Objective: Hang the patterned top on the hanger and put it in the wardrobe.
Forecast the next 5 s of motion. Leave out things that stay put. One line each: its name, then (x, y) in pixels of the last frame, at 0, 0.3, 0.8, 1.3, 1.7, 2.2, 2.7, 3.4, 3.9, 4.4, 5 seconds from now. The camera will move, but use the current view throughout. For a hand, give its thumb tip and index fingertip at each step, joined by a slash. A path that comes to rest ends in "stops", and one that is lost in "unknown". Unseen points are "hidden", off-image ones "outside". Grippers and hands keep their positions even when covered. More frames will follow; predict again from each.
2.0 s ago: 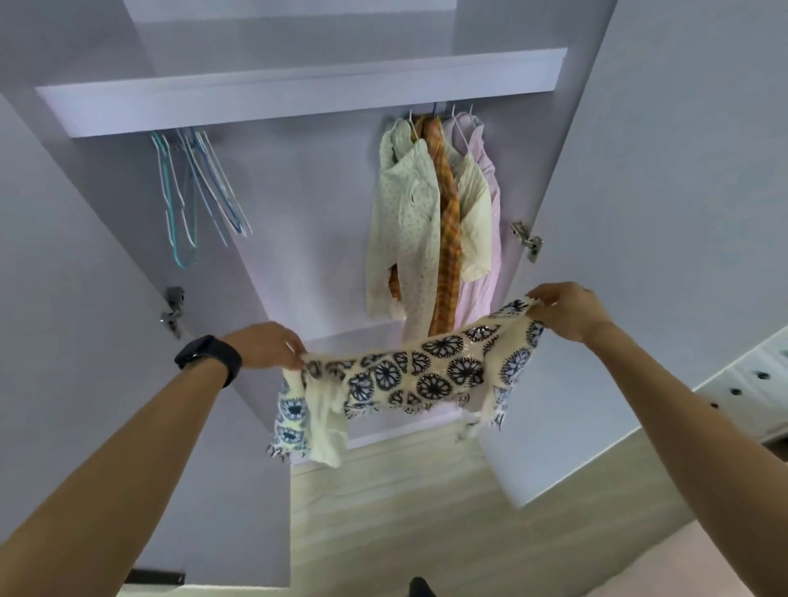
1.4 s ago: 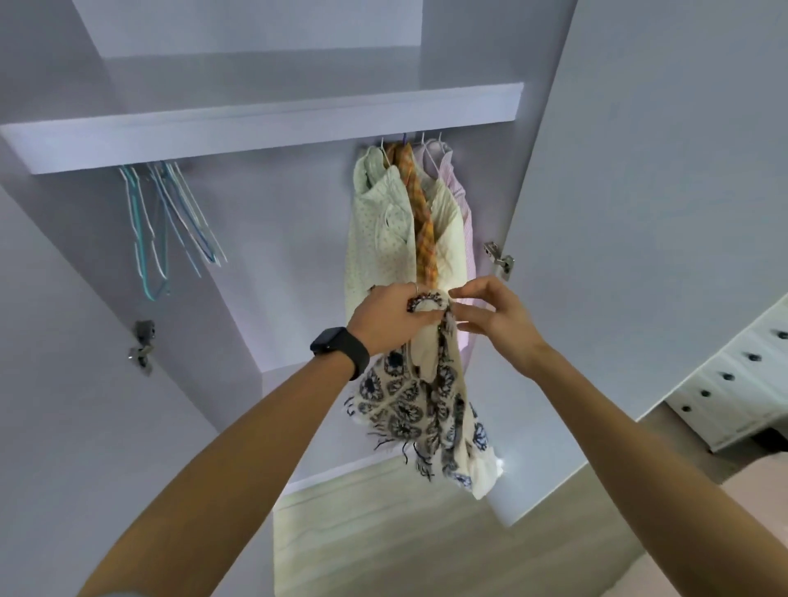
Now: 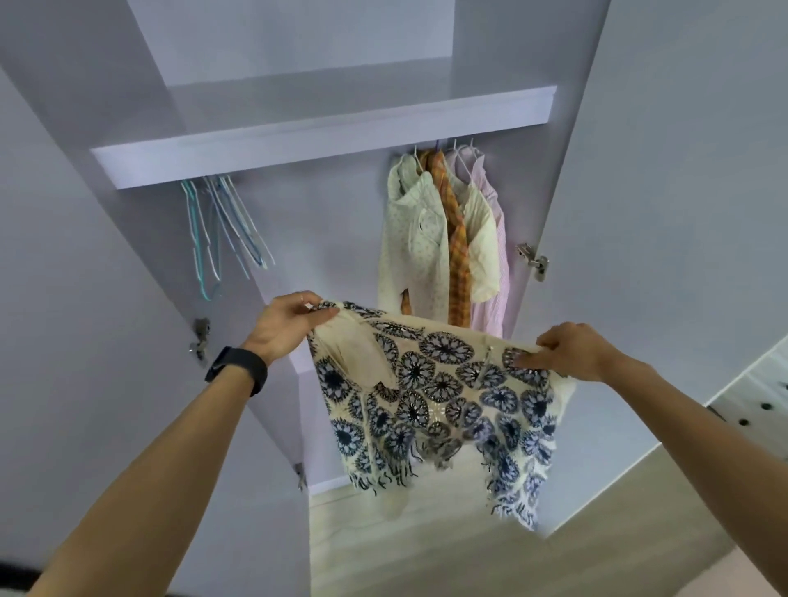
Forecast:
cream top with blue floral pattern: (433, 396) (426, 402) (428, 387) (410, 410) (370, 418) (358, 407) (324, 373) (211, 386) (207, 391) (283, 408) (420, 525)
white wire hanger: hidden hidden hidden hidden hidden hidden hidden (244, 226) (266, 203) (349, 291) (391, 401)
left hand: (339, 307)/(330, 315) (314, 305)/(314, 302) (308, 314)/(306, 319) (288, 342)/(278, 342) (262, 397)/(250, 406) (293, 354)/(295, 367) (244, 327)/(229, 327) (142, 325)/(142, 279) (138, 322)/(142, 279) (257, 327)/(257, 301) (339, 445)/(339, 421)
right hand: (512, 359)/(546, 368) (528, 375)/(544, 374) (538, 346)/(536, 359) (518, 341)/(517, 333) (453, 351)/(440, 354) (388, 310)/(388, 328) (339, 311)/(337, 310) (263, 257)/(264, 267) (282, 209)/(284, 226) (407, 306)/(437, 329) (482, 432)/(464, 436)

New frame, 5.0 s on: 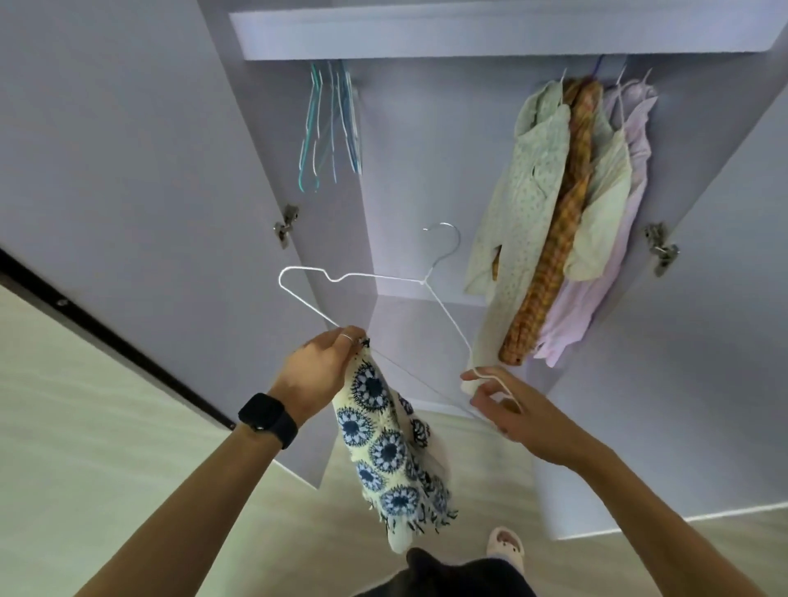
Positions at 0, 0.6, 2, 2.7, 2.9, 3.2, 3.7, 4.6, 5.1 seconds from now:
cream top with blue floral pattern: (392, 446) (344, 443) (368, 417) (385, 409) (365, 416) (346, 407) (352, 395) (357, 389) (308, 343)
white wire hanger: (404, 326) (410, 367) (377, 321) (419, 326) (460, 353) (468, 364) (441, 378) (400, 247) (304, 217)
left hand: (349, 346)/(358, 328) (321, 381)/(357, 358) (337, 346)/(322, 337) (336, 308)/(339, 310) (335, 315)/(341, 322) (338, 311)/(348, 316) (354, 309)/(364, 314) (338, 248)/(338, 246) (235, 219)/(238, 217)
right hand: (478, 391)/(465, 391) (434, 311)/(417, 339) (378, 330)/(393, 341) (420, 306)/(421, 323) (468, 329)/(463, 352) (487, 353)/(496, 375) (444, 359)/(460, 387) (393, 336)/(403, 330) (399, 283)/(397, 281)

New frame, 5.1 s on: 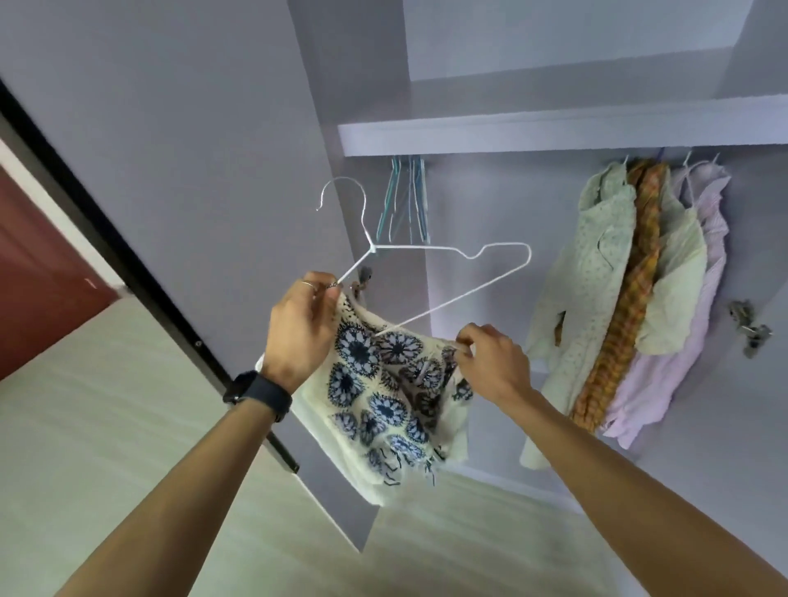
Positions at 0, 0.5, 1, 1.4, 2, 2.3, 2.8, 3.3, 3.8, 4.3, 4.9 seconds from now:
cream top with blue floral pattern: (379, 396) (406, 399) (439, 404) (409, 385) (402, 375) (414, 406) (411, 390) (407, 356) (391, 340) (382, 376) (424, 408)
white wire hanger: (388, 286) (382, 330) (420, 345) (414, 303) (419, 302) (417, 317) (402, 323) (377, 264) (342, 249) (390, 296) (429, 313)
left hand: (334, 286)/(335, 284) (323, 321)/(322, 307) (358, 355)/(368, 324) (357, 317)/(363, 294) (351, 290)/(353, 289) (384, 324)/(375, 301) (402, 302)/(397, 311) (378, 248)/(377, 264) (345, 238)/(350, 243) (394, 285)/(391, 292) (446, 314)/(439, 315)
right hand: (463, 346)/(462, 344) (515, 311)/(515, 301) (499, 274)/(521, 298) (449, 400)/(441, 375) (460, 289)/(461, 294) (460, 308)/(455, 305) (467, 315)/(461, 313) (430, 371)/(447, 375) (470, 408)/(475, 394) (458, 330)/(460, 312) (438, 321)/(443, 319)

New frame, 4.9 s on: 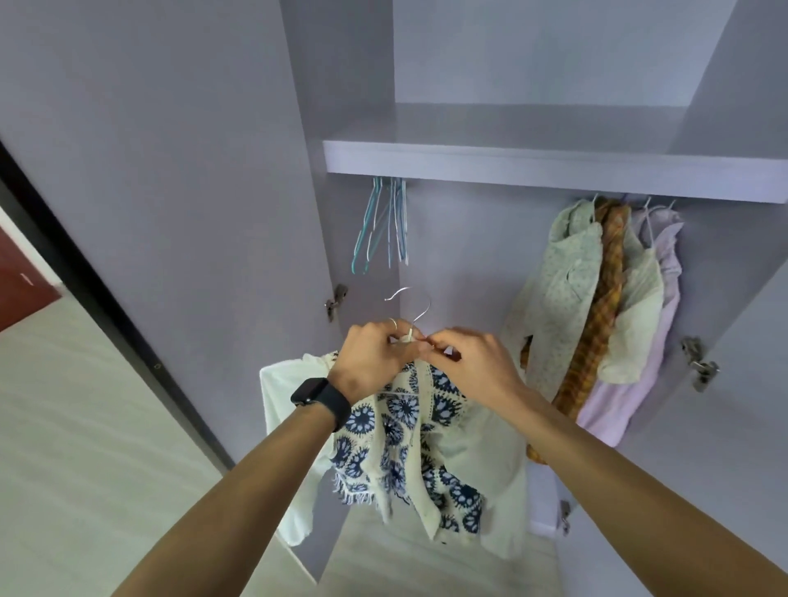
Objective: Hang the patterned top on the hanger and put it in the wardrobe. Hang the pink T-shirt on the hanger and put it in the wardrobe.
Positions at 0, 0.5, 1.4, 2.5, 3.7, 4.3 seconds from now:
cream top with blue floral pattern: (400, 437) (441, 411) (508, 342) (534, 294) (548, 327) (548, 327)
white wire hanger: (411, 340) (481, 318) (513, 228) (536, 212) hidden hidden
left hand: (428, 342)/(421, 343) (475, 330)/(469, 333) (491, 190)/(500, 148) (490, 181)/(500, 151) (624, 475)/(659, 464) outside
right hand: (420, 349)/(423, 346) (479, 354)/(486, 356) (528, 270)/(534, 278) (563, 214)/(576, 219) (704, 565)/(715, 548) outside

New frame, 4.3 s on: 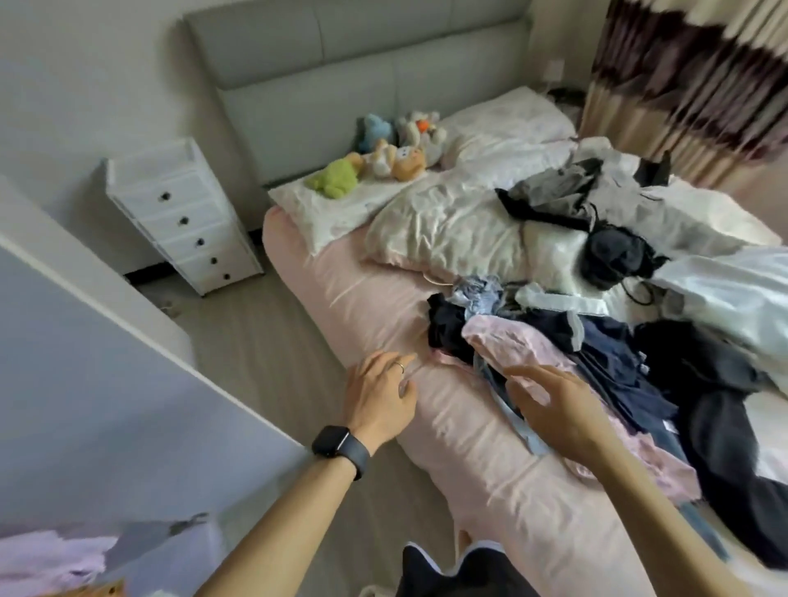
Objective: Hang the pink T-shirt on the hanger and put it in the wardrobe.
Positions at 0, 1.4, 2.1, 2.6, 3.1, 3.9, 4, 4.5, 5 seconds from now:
pink T-shirt: (542, 363) (560, 345) (404, 340) (255, 400) (277, 400) (209, 576) (196, 585) outside outside
left hand: (410, 375)/(413, 349) (463, 342)/(456, 318) (363, 312)/(360, 300) (203, 319)/(190, 329) (167, 342)/(155, 349) (94, 536)/(79, 551) (13, 556)/outside outside outside
right hand: (508, 388)/(500, 374) (535, 306)/(529, 306) (432, 222)/(429, 233) (311, 263)/(304, 264) (277, 456)/(282, 398) (97, 501)/(125, 488) (85, 508)/(96, 483) (141, 443)/(169, 440) outside/(65, 457)

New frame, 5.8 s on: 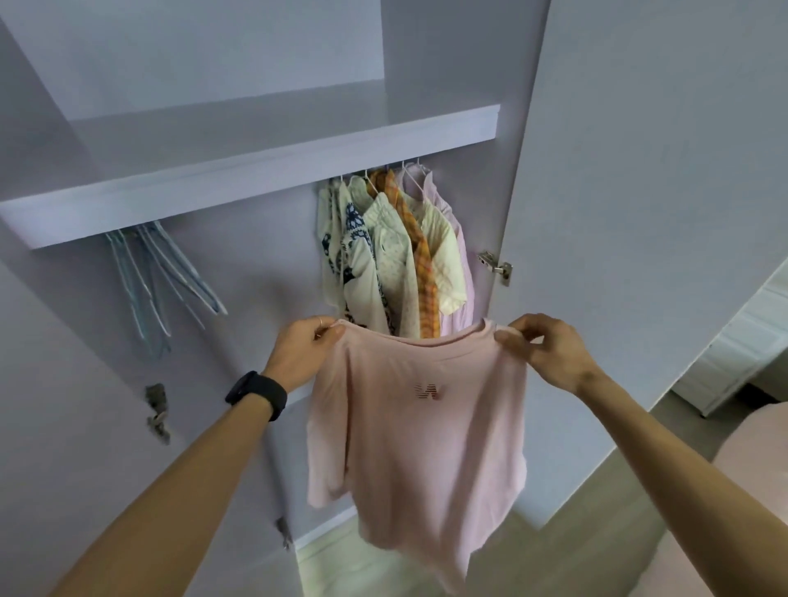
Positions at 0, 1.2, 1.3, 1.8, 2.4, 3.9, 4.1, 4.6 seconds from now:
pink T-shirt: (421, 437) (425, 386) (411, 410) (340, 490) (223, 462) (228, 485) (276, 498) (435, 592)
white wire hanger: hidden hidden hidden hidden (199, 269) (288, 283) (343, 336) (370, 450)
left hand: (340, 326)/(344, 330) (336, 330)/(317, 351) (309, 364)/(286, 386) (237, 416)/(219, 447) (70, 386)/(53, 350) (101, 402)/(105, 373) (197, 429)/(203, 420) (320, 527)/(317, 520)
right hand: (500, 334)/(506, 342) (429, 332)/(430, 336) (416, 325)/(418, 327) (331, 328)/(343, 328) (218, 292)/(230, 282) (315, 275)/(336, 300) (389, 328)/(421, 344) (461, 406)/(465, 427)

